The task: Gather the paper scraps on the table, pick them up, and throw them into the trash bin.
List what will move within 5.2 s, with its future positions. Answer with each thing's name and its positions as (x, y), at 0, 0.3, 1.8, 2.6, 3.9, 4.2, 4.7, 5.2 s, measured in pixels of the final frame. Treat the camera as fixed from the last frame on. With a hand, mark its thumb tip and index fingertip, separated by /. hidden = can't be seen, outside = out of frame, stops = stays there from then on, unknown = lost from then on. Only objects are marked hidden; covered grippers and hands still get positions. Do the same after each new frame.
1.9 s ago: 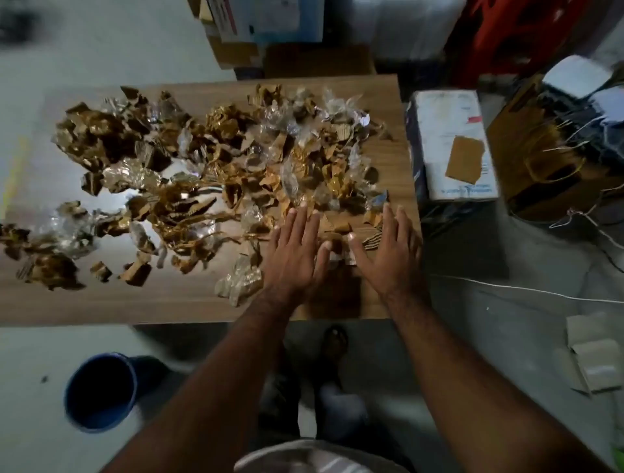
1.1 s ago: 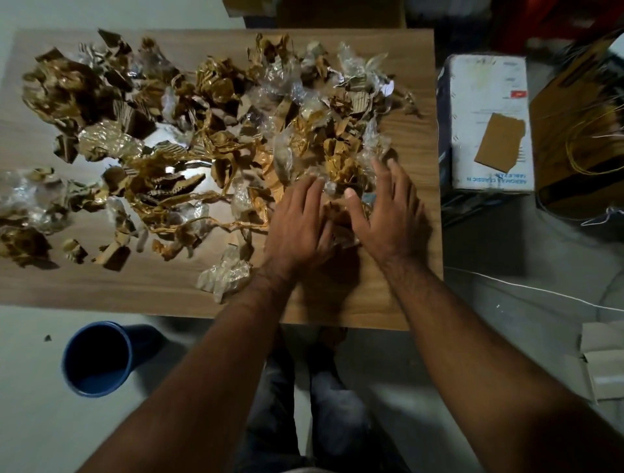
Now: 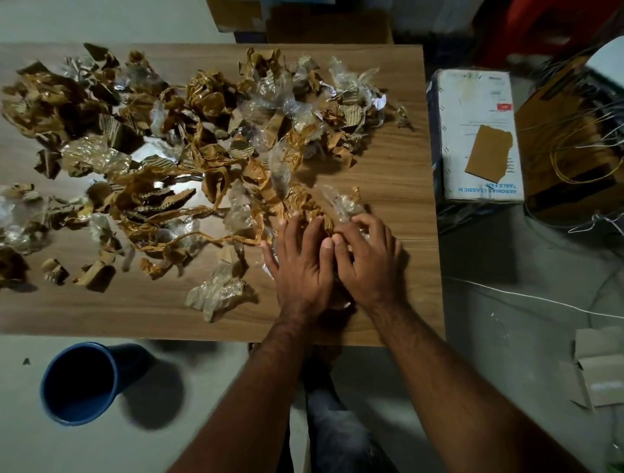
pile of paper and plastic scraps: (302, 210) (302, 214) (312, 211) (309, 205) (220, 201) (117, 184) (162, 187) (151, 187)
left hand: (327, 240)/(318, 216) (323, 239)/(317, 217) (316, 229)/(287, 210) (308, 206)/(288, 177) (194, 175)/(214, 185) (32, 150)/(125, 162) (142, 183)/(149, 162) (127, 174)/(138, 148)
right hand: (338, 237)/(341, 229) (333, 206)/(347, 180) (354, 190)/(341, 194) (322, 206)/(323, 213) (219, 181)/(214, 184) (112, 154)/(118, 140) (161, 174)/(173, 151) (142, 166)/(169, 146)

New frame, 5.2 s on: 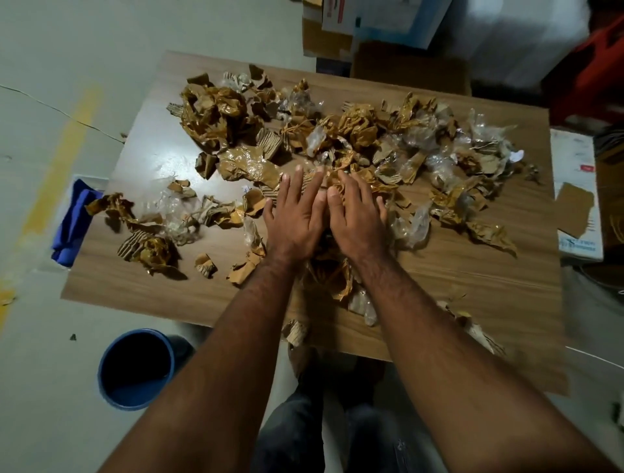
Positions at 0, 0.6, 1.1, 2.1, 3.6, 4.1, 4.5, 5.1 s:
pile of paper and plastic scraps: (327, 205) (337, 221) (332, 217) (344, 229) (336, 203) (337, 204) (358, 203) (358, 203)
left hand: (321, 193)/(318, 168) (289, 266)/(286, 234) (292, 312)/(292, 274) (407, 307)/(404, 273) (335, 211)/(325, 180) (335, 198)/(315, 171) (381, 183)/(361, 154) (497, 204)/(478, 169)
right hand: (334, 187)/(342, 170) (302, 312)/(323, 259) (305, 302)/(330, 249) (422, 292)/(443, 277) (346, 201)/(355, 178) (351, 191)/(370, 164) (403, 176)/(429, 146) (518, 176)/(530, 166)

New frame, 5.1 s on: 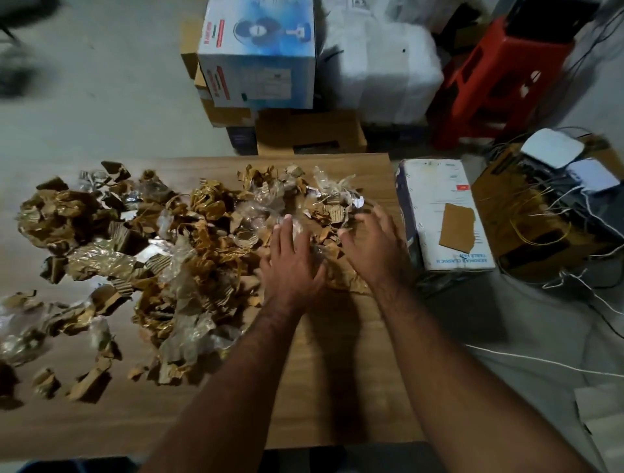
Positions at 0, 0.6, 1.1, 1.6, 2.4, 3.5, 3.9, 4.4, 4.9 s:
pile of paper and plastic scraps: (195, 288) (195, 288) (195, 288) (195, 288) (195, 288) (195, 288) (165, 267) (162, 267) (185, 272)
left hand: (330, 257)/(309, 226) (314, 221)/(304, 205) (316, 219)/(324, 237) (331, 213)/(332, 221) (313, 201)/(317, 214) (136, 199)/(150, 205) (137, 241)/(145, 227) (107, 236)/(135, 231) (143, 235)/(139, 205)
right hand: (341, 228)/(358, 213) (325, 222)/(321, 231) (324, 221)/(319, 229) (330, 222)/(330, 211) (326, 208)/(306, 216) (158, 194)/(164, 204) (149, 234)/(161, 218) (143, 226)/(160, 209) (200, 234)/(224, 216)

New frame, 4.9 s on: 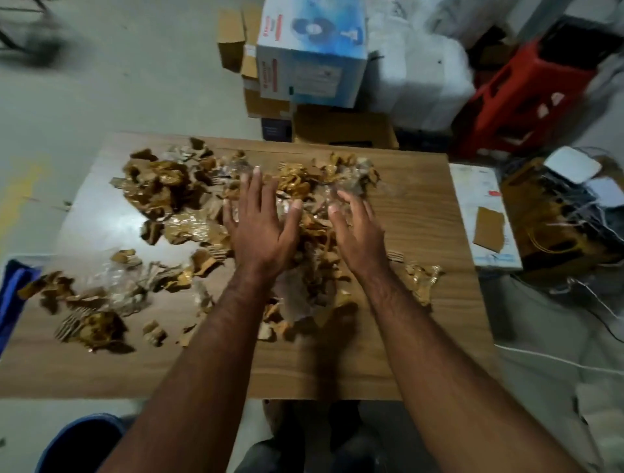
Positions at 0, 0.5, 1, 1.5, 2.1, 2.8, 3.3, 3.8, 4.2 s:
pile of paper and plastic scraps: (304, 249) (304, 249) (304, 249) (304, 249) (304, 249) (304, 249) (273, 210) (268, 214) (292, 230)
left hand: (295, 199)/(276, 175) (397, 260)/(383, 251) (390, 238)/(381, 235) (364, 162)/(349, 152) (349, 152)/(346, 155) (332, 151)/(334, 152) (241, 125)/(270, 144) (252, 153)/(258, 166) (285, 158)/(280, 161)
right hand: (332, 204)/(339, 192) (423, 271)/(442, 263) (377, 256)/(376, 246) (378, 183)/(381, 178) (348, 162)/(347, 158) (330, 160)/(320, 169) (247, 173)/(256, 148) (255, 191)/(264, 155) (323, 182)/(339, 172)

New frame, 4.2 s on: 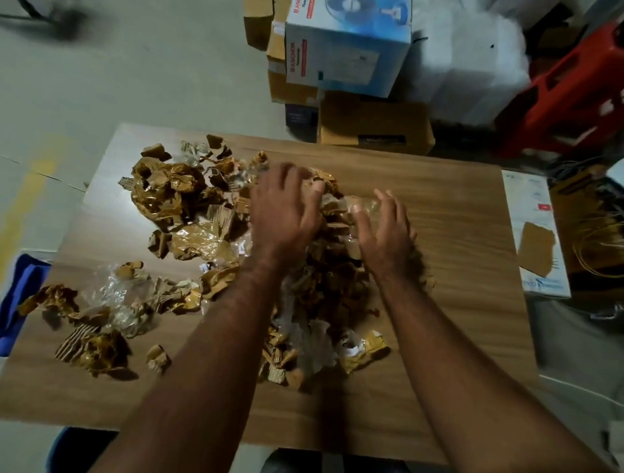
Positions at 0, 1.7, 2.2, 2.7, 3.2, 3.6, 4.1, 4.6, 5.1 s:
pile of paper and plastic scraps: (317, 258) (296, 259) (296, 259) (296, 259) (296, 259) (296, 259) (296, 259) (296, 259) (298, 245)
bunch of clear plastic and cardboard scraps: (107, 317) (107, 317) (107, 325) (128, 319) (132, 315) (135, 315) (132, 298) (240, 252) (289, 226)

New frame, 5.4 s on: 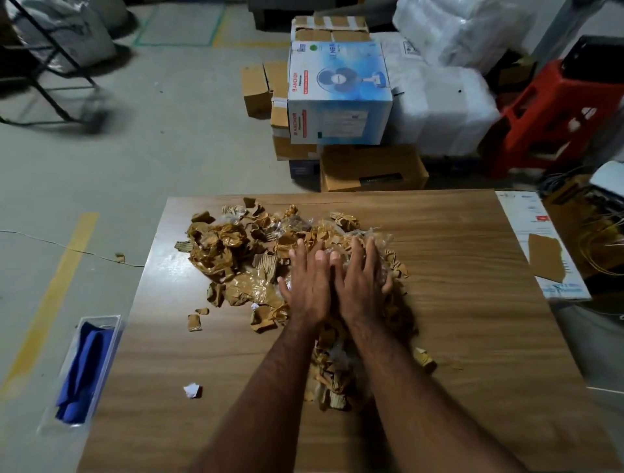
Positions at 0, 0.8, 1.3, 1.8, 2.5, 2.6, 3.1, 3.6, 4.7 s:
pile of paper and plastic scraps: (333, 283) (343, 286) (343, 286) (343, 286) (343, 286) (343, 286) (343, 286) (343, 286) (350, 290)
clump of crumpled brown paper scraps: (220, 247) (220, 247) (220, 247) (220, 247) (218, 236) (217, 239) (216, 251) (237, 247) (381, 291)
left hand: (320, 252)/(322, 239) (160, 321)/(157, 301) (153, 371)/(156, 349) (173, 297)/(180, 279) (192, 224)/(205, 214) (190, 227)/(207, 220) (193, 230)/(214, 239) (225, 232)/(238, 240) (364, 296)/(349, 262)
right hand: (335, 254)/(356, 236) (184, 316)/(205, 268) (186, 397)/(191, 345) (201, 302)/(221, 266) (203, 232)/(229, 213) (201, 232)/(227, 219) (208, 235)/(218, 239) (233, 232)/(237, 239) (376, 284)/(393, 274)

